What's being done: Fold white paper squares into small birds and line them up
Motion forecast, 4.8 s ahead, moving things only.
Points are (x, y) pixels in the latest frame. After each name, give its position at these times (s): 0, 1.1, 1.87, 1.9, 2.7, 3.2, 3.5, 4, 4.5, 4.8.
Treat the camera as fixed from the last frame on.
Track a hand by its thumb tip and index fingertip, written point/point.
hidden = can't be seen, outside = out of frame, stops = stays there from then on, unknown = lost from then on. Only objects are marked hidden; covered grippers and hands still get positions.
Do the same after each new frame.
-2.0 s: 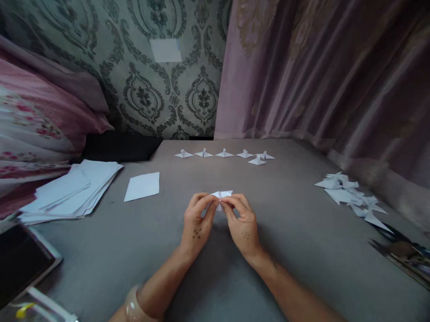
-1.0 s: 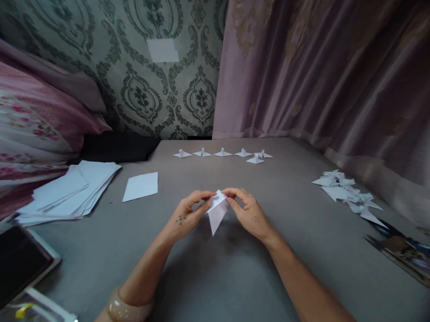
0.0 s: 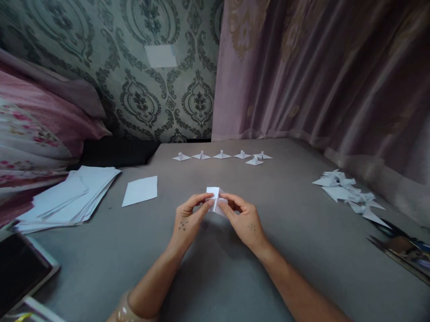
white folded paper bird: (215, 199) (216, 196) (216, 196) (216, 196) (218, 202) (218, 221) (217, 220) (218, 204) stops
left hand: (212, 202)/(214, 197) (213, 204)/(217, 199) (213, 203)/(215, 199) (214, 203)/(215, 199) (214, 206)/(217, 205) (201, 200)/(202, 201) (212, 218)/(212, 216) (214, 204)/(216, 200) (215, 205)/(217, 204) (217, 206)/(220, 204)
right hand: (220, 203)/(218, 197) (225, 201)/(220, 200) (224, 203)/(220, 198) (224, 203)/(220, 198) (224, 204)/(220, 205) (235, 197)/(232, 198) (224, 214)/(221, 210) (224, 203)/(219, 200) (225, 204)/(219, 204) (224, 206)/(221, 207)

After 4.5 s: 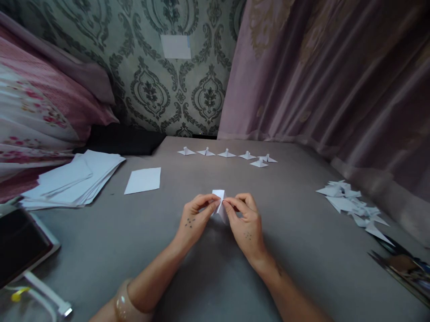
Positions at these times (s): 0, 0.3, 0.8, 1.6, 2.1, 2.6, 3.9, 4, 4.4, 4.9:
white folded paper bird: (220, 200) (221, 202) (221, 207) (224, 216) (221, 210) (222, 213) (223, 219) (223, 220) (223, 200) (225, 198)
left hand: (218, 202)/(220, 201) (220, 204)/(223, 202) (218, 204)/(222, 204) (223, 210)/(222, 206) (217, 205)/(219, 205) (217, 205)/(218, 205) (220, 210)/(217, 214) (220, 216)/(217, 217) (221, 207)/(216, 206) (222, 206)/(217, 195)
right hand: (228, 203)/(223, 202) (227, 204)/(224, 205) (228, 206)/(223, 207) (228, 205)/(225, 207) (225, 209)/(223, 202) (226, 207)/(225, 208) (225, 206)/(229, 202) (225, 209)/(228, 204) (237, 194)/(233, 189) (224, 204)/(223, 200)

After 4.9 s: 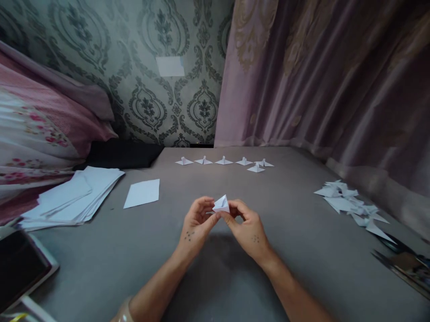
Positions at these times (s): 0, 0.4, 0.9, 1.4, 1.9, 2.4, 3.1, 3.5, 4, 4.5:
white folded paper bird: (222, 206) (221, 207) (218, 209) (220, 211) (221, 209) (221, 209) (220, 210) (221, 216) (214, 209) (212, 221)
left hand: (220, 214)/(214, 203) (219, 215)/(218, 211) (216, 216)/(216, 214) (216, 217)/(219, 215) (217, 217)/(221, 215) (219, 217)/(220, 214) (219, 215)/(219, 214) (219, 212)/(219, 215) (211, 205)/(211, 208) (217, 209)/(215, 214)
right hand: (221, 212)/(220, 208) (223, 214)/(220, 211) (225, 217)/(222, 212) (225, 218)/(223, 217) (227, 215)/(223, 215) (227, 216)/(224, 214) (226, 214)/(222, 214) (229, 210)/(224, 208) (221, 215)/(216, 216) (215, 219)/(216, 223)

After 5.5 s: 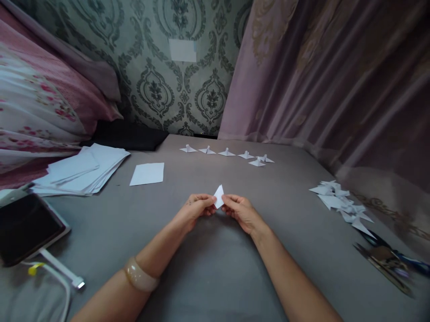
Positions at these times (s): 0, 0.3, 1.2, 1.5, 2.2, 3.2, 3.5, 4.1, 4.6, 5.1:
left hand: (219, 199)/(218, 205) (222, 199)/(218, 204) (207, 193)/(209, 191) (215, 200)/(221, 198) (219, 195)/(220, 198) (217, 194)/(217, 197) (217, 193)/(217, 197) (217, 193)/(215, 197) (217, 193)/(214, 197) (216, 204)/(220, 202)
right hand: (221, 196)/(219, 200) (220, 199)/(221, 202) (231, 202)/(220, 201) (233, 199)/(221, 197) (228, 200)/(223, 197) (228, 194)/(224, 197) (227, 194)/(225, 197) (226, 193)/(226, 197) (226, 193)/(227, 197) (227, 200)/(219, 198)

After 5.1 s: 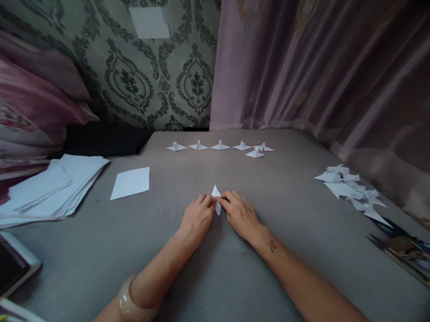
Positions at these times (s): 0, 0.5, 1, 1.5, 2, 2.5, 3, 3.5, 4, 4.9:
white folded paper bird: (216, 199) (217, 200) (217, 200) (221, 191) (226, 197) (221, 206) stops
left hand: (211, 209)/(216, 206) (203, 210)/(213, 208) (214, 198)/(211, 199) (216, 192)/(213, 192) (218, 197)/(210, 181) (206, 206)/(218, 202) (218, 207)/(219, 204) (216, 201)/(217, 204) (217, 201)/(216, 205) (216, 202)/(215, 200)
right hand: (223, 204)/(214, 202) (229, 205)/(221, 204) (230, 203)/(219, 201) (220, 199)/(220, 189) (229, 198)/(225, 197) (230, 212)/(222, 209) (228, 209)/(224, 207) (228, 201)/(225, 204) stops

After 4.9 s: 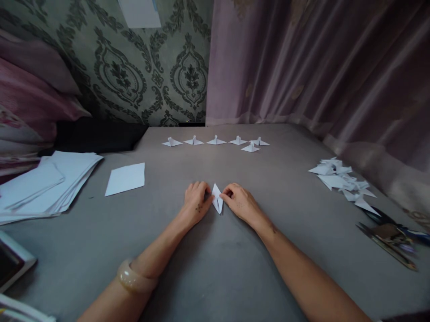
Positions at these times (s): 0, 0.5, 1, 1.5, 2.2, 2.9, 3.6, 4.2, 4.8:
white folded paper bird: (218, 199) (217, 198) (218, 198) (217, 192) (221, 191) (217, 194) (216, 193) (215, 190) (215, 197)
left hand: (212, 195)/(211, 194) (210, 207)/(218, 204) (210, 197)/(212, 197) (215, 194)/(215, 194) (216, 195)/(215, 187) (217, 196)/(214, 189) (218, 196)/(219, 185) (216, 193)/(214, 189) (216, 195)/(214, 191)
right hand: (222, 195)/(223, 196) (228, 203)/(219, 202) (232, 197)/(224, 196) (220, 190)/(220, 187) (226, 191)/(223, 188) (223, 192)/(221, 189) (219, 194)/(218, 191) (213, 197)/(217, 191) (215, 197)/(218, 195)

